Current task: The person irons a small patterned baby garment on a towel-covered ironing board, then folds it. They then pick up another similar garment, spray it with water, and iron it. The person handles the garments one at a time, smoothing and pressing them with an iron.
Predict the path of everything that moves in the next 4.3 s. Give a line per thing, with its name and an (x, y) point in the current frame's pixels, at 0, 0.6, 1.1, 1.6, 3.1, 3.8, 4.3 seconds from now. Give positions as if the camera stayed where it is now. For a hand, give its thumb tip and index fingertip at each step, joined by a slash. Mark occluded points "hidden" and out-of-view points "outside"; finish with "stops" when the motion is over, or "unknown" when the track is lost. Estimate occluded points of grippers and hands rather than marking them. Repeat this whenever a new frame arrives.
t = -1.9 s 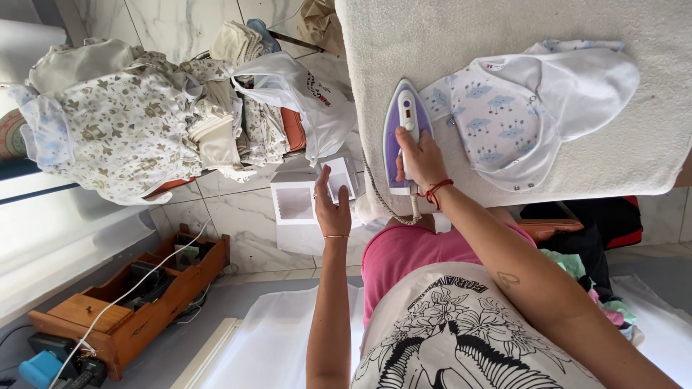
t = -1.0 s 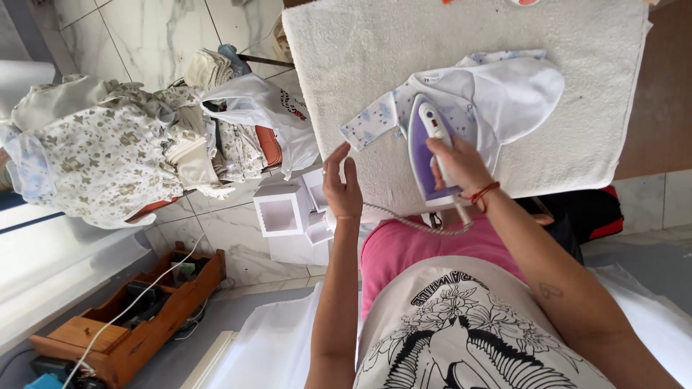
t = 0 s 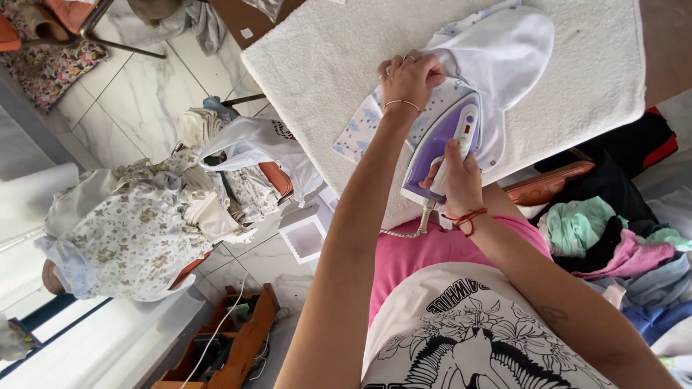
purple and white iron: (446, 151) (413, 144) (592, 92) (618, 66) (557, 93) (465, 144) (443, 124)
white baby bodysuit with blue cloud print: (467, 86) (463, 88) (464, 93) (462, 97) (389, 84) (387, 79) (383, 78)
left hand: (442, 74)/(436, 80) (374, 91)/(373, 89) (441, 66)/(443, 55) (493, 51)/(490, 47) (419, 146)/(424, 138) (365, 138)/(357, 122) (369, 123)/(366, 131)
right hand: (452, 140)/(444, 150) (401, 139)/(413, 154) (592, 83)/(595, 95) (630, 68)/outside (576, 83)/(593, 52) (466, 161)/(453, 139) (442, 135)/(438, 108)

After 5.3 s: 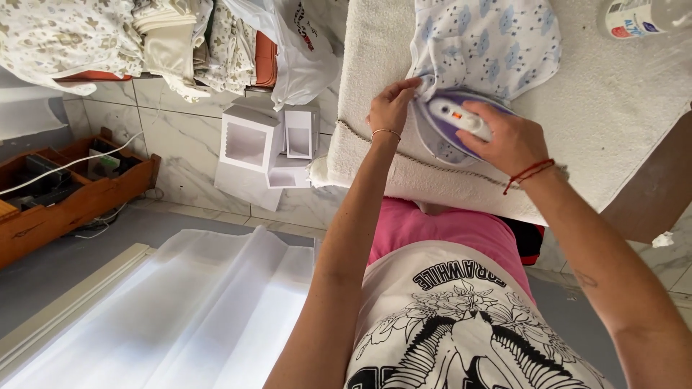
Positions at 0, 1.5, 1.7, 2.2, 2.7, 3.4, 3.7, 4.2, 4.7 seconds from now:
purple and white iron: (467, 123) (455, 134) (447, 130) (463, 124) (475, 133) (446, 135) (458, 154) (454, 131) (452, 124)
left hand: (413, 91)/(420, 79) (442, 193)/(448, 192) (426, 188)/(422, 187) (399, 168)/(387, 167) (400, 168)/(389, 167) (399, 168)/(388, 169) (399, 167)/(387, 168) (400, 167)/(388, 167) (401, 159)/(390, 161)
right hand: (460, 133)/(466, 106) (449, 146)/(460, 120) (434, 139)/(451, 114) (459, 141)/(469, 120) (469, 152)/(476, 127) (436, 146)/(453, 124) (448, 164)/(463, 145) (443, 142)/(460, 120) (447, 139)/(463, 118)

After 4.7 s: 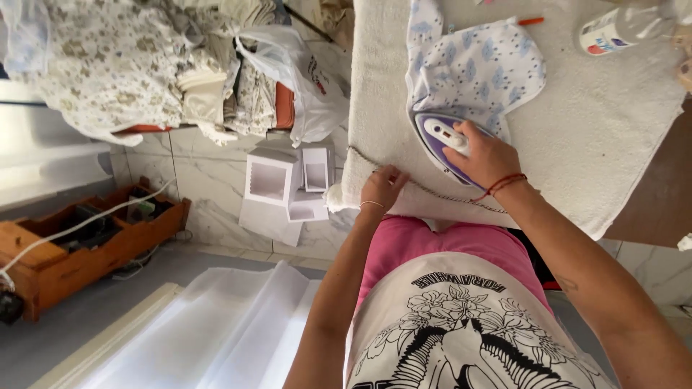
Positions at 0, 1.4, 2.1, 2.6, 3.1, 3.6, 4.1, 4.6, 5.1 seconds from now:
purple and white iron: (454, 144) (560, 172) (560, 172) (560, 172) (560, 172) (560, 172) (497, 136) (492, 117) (561, 148)
white baby bodysuit with blue cloud print: (469, 78) (409, 152) (418, 127) (423, 124) (424, 129) (423, 135) stops
left hand: (408, 176)/(398, 180) (411, 157)/(386, 160) (448, 151)/(439, 142) (440, 166)/(445, 164) (451, 154)/(456, 146) (505, 152)/(511, 99) (433, 120)/(440, 112) (405, 155)/(396, 135) (408, 158)/(397, 154)
right hand: (446, 153)/(458, 134) (463, 171)/(492, 150) (503, 122)/(518, 108) (531, 108)/(538, 98) (525, 112)/(527, 103) (594, 141)/(629, 126) (495, 124)/(503, 100) (491, 100)/(507, 78) (574, 132)/(599, 116)

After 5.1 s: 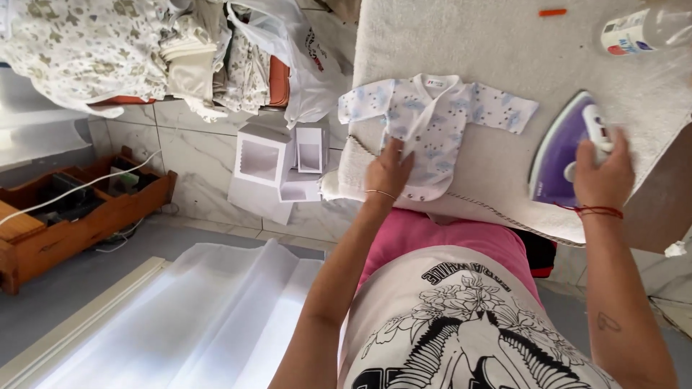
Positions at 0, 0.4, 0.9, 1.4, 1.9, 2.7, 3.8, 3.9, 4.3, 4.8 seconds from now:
white baby bodysuit with blue cloud print: (428, 130) (430, 131) (434, 129) (419, 132) (418, 133) (409, 137) (424, 95) (427, 91) (434, 89) (437, 93)
left hand: (412, 155)/(401, 149) (466, 192)/(467, 182) (451, 162)/(447, 142) (374, 129)/(382, 122) (386, 130)/(390, 127) (388, 125)/(386, 120) (385, 98)/(370, 78) (383, 113)/(389, 108) (412, 155)/(416, 141) (404, 169)/(413, 150)
right hand: (589, 142)/(616, 127) (487, 144)/(499, 125) (496, 141)/(511, 130) (419, 131)/(402, 125) (395, 130)/(397, 130) (394, 121)/(396, 116) (466, 69)/(492, 42) (454, 98)/(457, 90) (447, 150)/(434, 134) (453, 157)/(443, 154)

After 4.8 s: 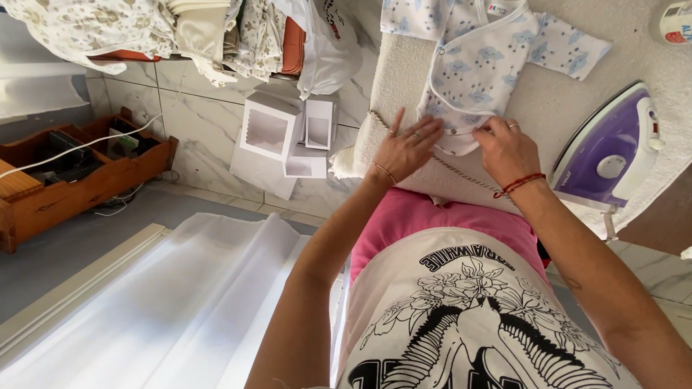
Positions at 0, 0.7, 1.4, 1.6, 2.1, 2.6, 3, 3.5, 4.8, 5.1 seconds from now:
left hand: (432, 149)/(445, 130) (433, 148)/(435, 146) (433, 149)/(435, 147) (433, 148)/(436, 147) (439, 138)/(442, 137) (439, 143)/(433, 126) (435, 129)/(431, 124) (434, 131)/(430, 125) (428, 126)/(422, 120) (439, 101)/(424, 99)
right hand: (488, 140)/(477, 136) (464, 159)/(458, 145) (451, 138)/(456, 141) (451, 139)/(456, 138) (448, 163)/(456, 153) (456, 134)/(460, 131) (458, 131)/(461, 127) (456, 135)/(460, 128) (485, 122)/(487, 133) (506, 107)/(511, 110)

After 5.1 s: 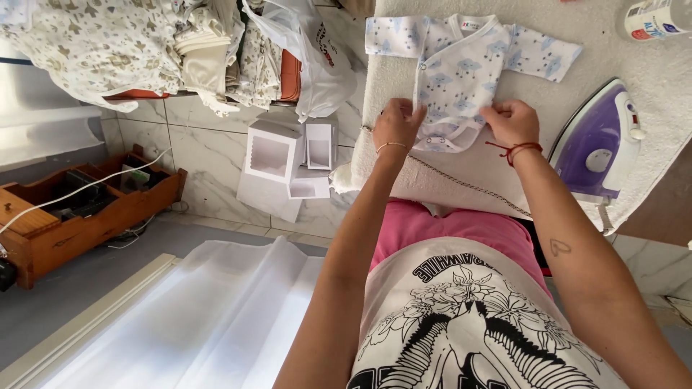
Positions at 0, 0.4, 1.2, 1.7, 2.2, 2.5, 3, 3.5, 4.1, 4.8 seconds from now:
purple and white iron: (596, 144) (596, 144) (595, 138) (497, 185) (490, 182) (519, 190) (572, 163) (583, 150) stops
white baby bodysuit with blue cloud print: (460, 76) (467, 83) (471, 81) (471, 81) (471, 81) (471, 81) (487, 74) (518, 118) (463, 84) (468, 80)
left hand: (423, 110)/(410, 110) (441, 123)/(436, 115) (452, 183)/(461, 156) (424, 171)/(412, 176) (425, 165)/(416, 168) (415, 131)/(412, 134) (472, 68)/(455, 88) (500, 133)/(505, 92) (416, 128)/(430, 123) (463, 106)/(468, 69)
right hand: (487, 110)/(493, 113) (494, 106)/(494, 98) (606, 131)/(637, 114) (481, 188)/(486, 165) (476, 186)/(481, 163) (509, 190)/(523, 168) (596, 148)/(613, 137) (538, 105)/(541, 93) (497, 147)/(495, 134) (502, 102)/(504, 98)

